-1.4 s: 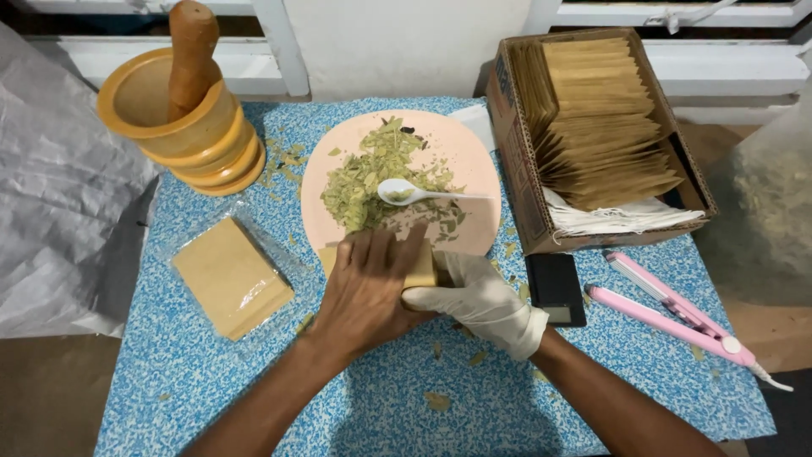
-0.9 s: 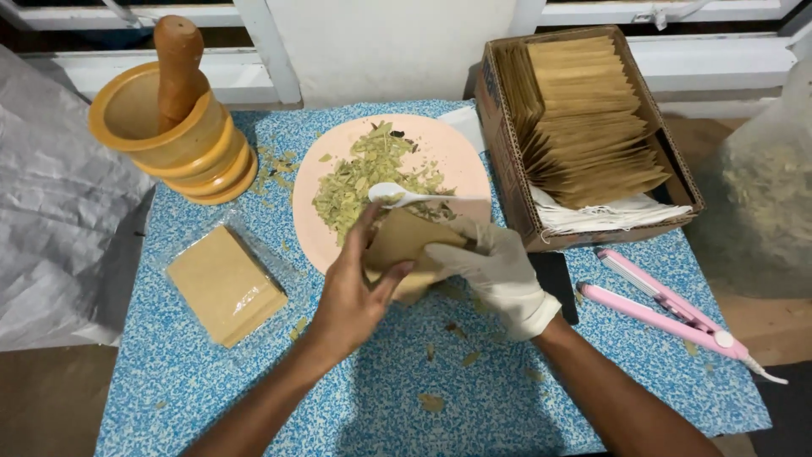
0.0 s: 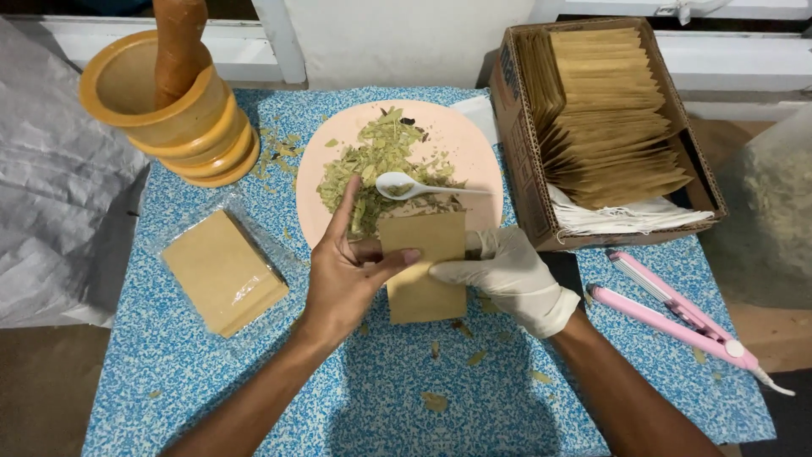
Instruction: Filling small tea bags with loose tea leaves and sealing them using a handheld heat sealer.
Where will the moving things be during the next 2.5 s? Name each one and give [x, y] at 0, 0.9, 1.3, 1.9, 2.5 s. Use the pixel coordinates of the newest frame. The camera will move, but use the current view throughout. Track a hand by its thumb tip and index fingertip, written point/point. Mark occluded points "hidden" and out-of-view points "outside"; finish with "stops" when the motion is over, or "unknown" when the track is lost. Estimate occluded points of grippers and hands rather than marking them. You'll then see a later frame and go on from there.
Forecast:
left hand: [420, 258]/[357, 178] [412, 251]/[367, 181] [402, 247]/[364, 183] [407, 246]/[408, 256] [411, 254]/[410, 248]
right hand: [414, 275]/[421, 250] [421, 254]/[427, 246] [430, 245]/[438, 244] [438, 251]/[446, 240] [449, 245]/[442, 231]

